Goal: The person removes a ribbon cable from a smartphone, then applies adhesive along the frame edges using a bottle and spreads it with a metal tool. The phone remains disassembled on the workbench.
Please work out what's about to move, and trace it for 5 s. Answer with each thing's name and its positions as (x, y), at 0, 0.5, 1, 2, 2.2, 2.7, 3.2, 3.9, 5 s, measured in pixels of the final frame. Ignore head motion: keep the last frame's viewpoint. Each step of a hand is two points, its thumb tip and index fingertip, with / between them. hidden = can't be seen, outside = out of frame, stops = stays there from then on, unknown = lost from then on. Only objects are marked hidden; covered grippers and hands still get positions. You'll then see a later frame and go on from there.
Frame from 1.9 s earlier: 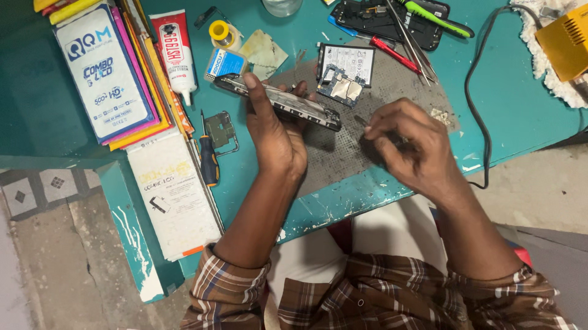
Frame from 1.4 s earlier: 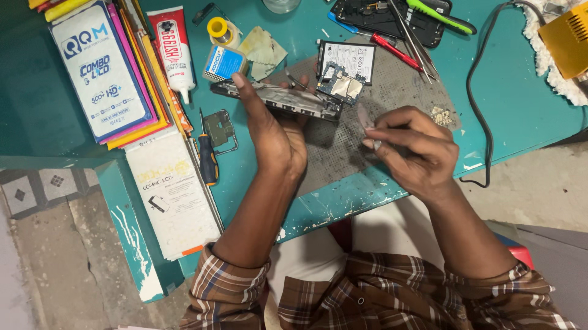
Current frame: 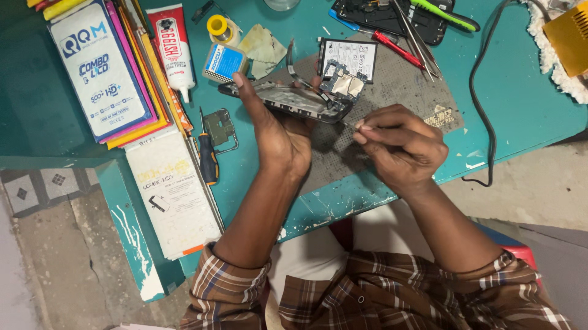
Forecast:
silver and black phone frame: (286, 98) (292, 97) (284, 95) (287, 96) (293, 95) (296, 95) (304, 85) (319, 69) (325, 86)
phone display with orange ribbon cable: (285, 108) (291, 103) (283, 103) (286, 103) (293, 103) (294, 102) (302, 89) (315, 78) (321, 103)
thin metal pry blade: (355, 127) (340, 134) (380, 130) (357, 125) (352, 128) (345, 119) (351, 106) (360, 88) (367, 102)
left hand: (234, 83)/(275, 71) (266, 80)/(269, 73) (241, 81)/(268, 78) (260, 81)/(260, 70) (277, 82)/(263, 70) (300, 84)/(277, 74) (301, 92)/(284, 70) (364, 114)/(297, 63) (355, 106)/(290, 62)
right hand: (356, 134)/(365, 133) (340, 146)/(345, 139) (375, 138)/(384, 139) (359, 135)/(363, 130) (350, 139)/(356, 134) (343, 131)/(348, 126) (348, 114)/(354, 110) (358, 98)/(366, 91) (365, 111)/(379, 107)

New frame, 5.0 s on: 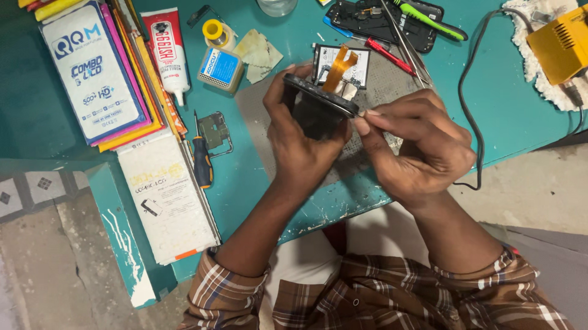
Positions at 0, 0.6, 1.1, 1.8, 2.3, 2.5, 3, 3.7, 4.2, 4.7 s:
silver and black phone frame: (321, 95) (327, 97) (331, 104) (325, 90) (333, 90) (334, 89) (341, 80) (342, 90) (348, 91) (351, 96)
phone display with orange ribbon cable: (317, 112) (316, 110) (325, 115) (325, 102) (333, 104) (335, 104) (346, 102) (349, 111) (351, 110) (355, 113)
thin metal pry blade: (362, 113) (363, 117) (364, 115) (402, 102) (397, 102) (390, 96) (393, 92) (385, 92) (384, 93) (375, 96)
left hand: (350, 115)/(287, 72) (345, 114)/(293, 67) (341, 116)/(322, 79) (313, 106)/(337, 89) (333, 114)/(357, 96) (341, 114)/(362, 98) (358, 120)/(380, 106) (358, 124)/(389, 118) (365, 123)/(388, 111) (363, 127)/(384, 109)
right hand: (360, 121)/(374, 118) (357, 126)/(370, 124) (360, 122)/(373, 118) (402, 105)/(415, 97) (404, 105)/(410, 93) (397, 102)/(402, 88) (400, 98)/(405, 87) (388, 96)/(394, 83) (391, 94)/(394, 84) (383, 101)/(386, 89)

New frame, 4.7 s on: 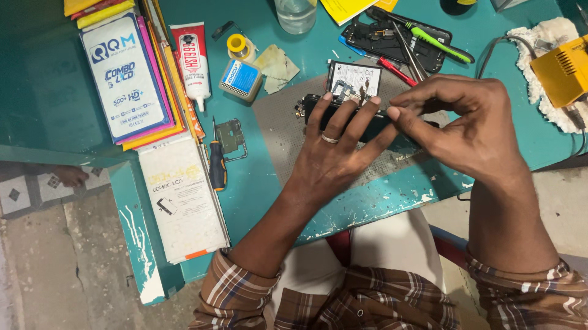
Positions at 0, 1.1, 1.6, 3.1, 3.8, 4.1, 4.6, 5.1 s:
silver and black phone frame: (364, 108) (366, 102) (370, 99) (381, 117) (379, 113) (289, 77) (305, 84) (314, 79)
phone display with orange ribbon cable: (367, 124) (364, 118) (367, 117) (375, 128) (374, 126) (284, 94) (297, 103) (302, 94)
thin metal pry blade: (387, 108) hidden hidden (367, 83) (435, 51) (403, 103) (392, 127) (406, 123)
left hand: (374, 137)/(395, 121) (372, 142)/(384, 131) (373, 141)/(389, 132) (382, 153)/(400, 137) (372, 147)/(403, 123) (326, 111)/(273, 56) (325, 109)/(295, 67) (335, 108)/(311, 69)
right hand: (395, 113)/(398, 102) (386, 114)/(385, 97) (382, 109)/(381, 96) (372, 91)/(375, 79) (446, 40)/(461, 29) (420, 105)/(420, 90) (390, 122)/(393, 83) (343, 131)/(325, 47)

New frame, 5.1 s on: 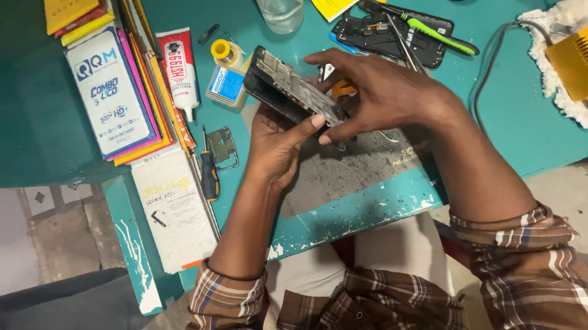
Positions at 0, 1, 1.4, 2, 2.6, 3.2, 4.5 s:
silver and black phone frame: (299, 90) (331, 66) (296, 85) (282, 100) (275, 99) (276, 100) (260, 92)
phone display with orange ribbon cable: (288, 105) (292, 95) (276, 94) (238, 98) (231, 95) (232, 87) hidden
left hand: (320, 120)/(297, 78) (313, 111)/(279, 69) (306, 112)/(292, 72) (268, 142)/(292, 92) (260, 137)/(290, 73) (255, 130)/(299, 83) (217, 100)/(278, 70)
right hand: (331, 143)/(308, 56) (353, 128)/(330, 50) (324, 136)/(314, 65) (363, 110)/(342, 81) (357, 121)/(337, 92) (349, 137)/(329, 93) (322, 131)/(310, 81)

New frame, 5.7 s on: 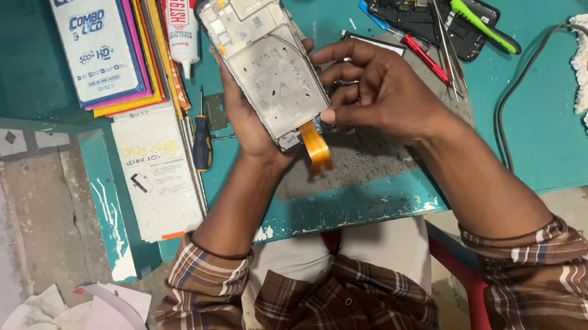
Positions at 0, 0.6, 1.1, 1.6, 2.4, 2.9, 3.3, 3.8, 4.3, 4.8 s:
silver and black phone frame: (263, 66) (302, 43) (285, 50) (296, 46) (300, 38) (316, 44) (320, 41) (301, 48) (331, 42) (345, 40)
phone display with orange ribbon cable: hidden (256, 65) (248, 71) (256, 73) (257, 66) (264, 61) (265, 63) (249, 63) (257, 59) (268, 67)
left hand: (217, 61)/(283, 30) (223, 56)/(280, 25) (227, 59)/(286, 32) (232, 57)/(284, 36) (268, 63)/(299, 48) (278, 87)/(301, 47) (289, 86)/(303, 51) (310, 90)/(293, 52) (311, 91)/(300, 58) (321, 92)/(307, 51)
right hand: (328, 119)/(314, 64) (359, 85)/(344, 25) (347, 96)/(327, 34) (356, 94)/(342, 31) (356, 78)/(336, 20) (350, 106)/(331, 24) (344, 138)/(339, 9) (345, 135)/(326, 28) (351, 95)/(339, 11) (412, 33)/(349, 5)

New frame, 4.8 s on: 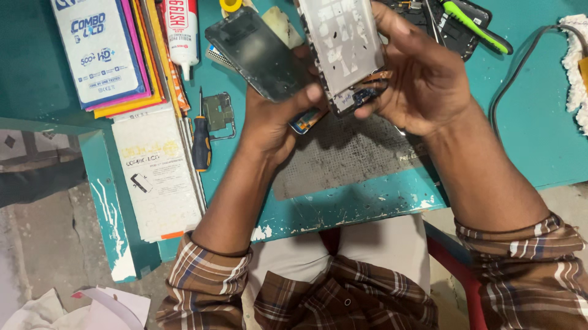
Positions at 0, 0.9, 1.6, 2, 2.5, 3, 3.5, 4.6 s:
silver and black phone frame: (342, 39) (310, 53) (296, 54) (270, 43) (264, 43) (250, 45) (263, 50) (249, 41)
phone display with orange ribbon cable: (266, 66) (249, 56) (267, 81) (317, 103) (313, 105) (325, 105) (327, 108) (316, 108)
left hand: (319, 90)/(305, 50) (286, 71)/(277, 50) (262, 73)/(263, 53) (304, 72)/(303, 80) (295, 67)/(297, 72) (267, 64)/(273, 58) (268, 64)/(280, 51) (249, 55)/(262, 51)
right hand: (406, 31)/(346, 5) (362, 59)/(327, 41) (355, 71)/(333, 31) (328, 82)/(343, 35) (319, 93)/(314, 79) (325, 85)/(339, 72) (326, 93)/(318, 79) (326, 104)/(327, 96)

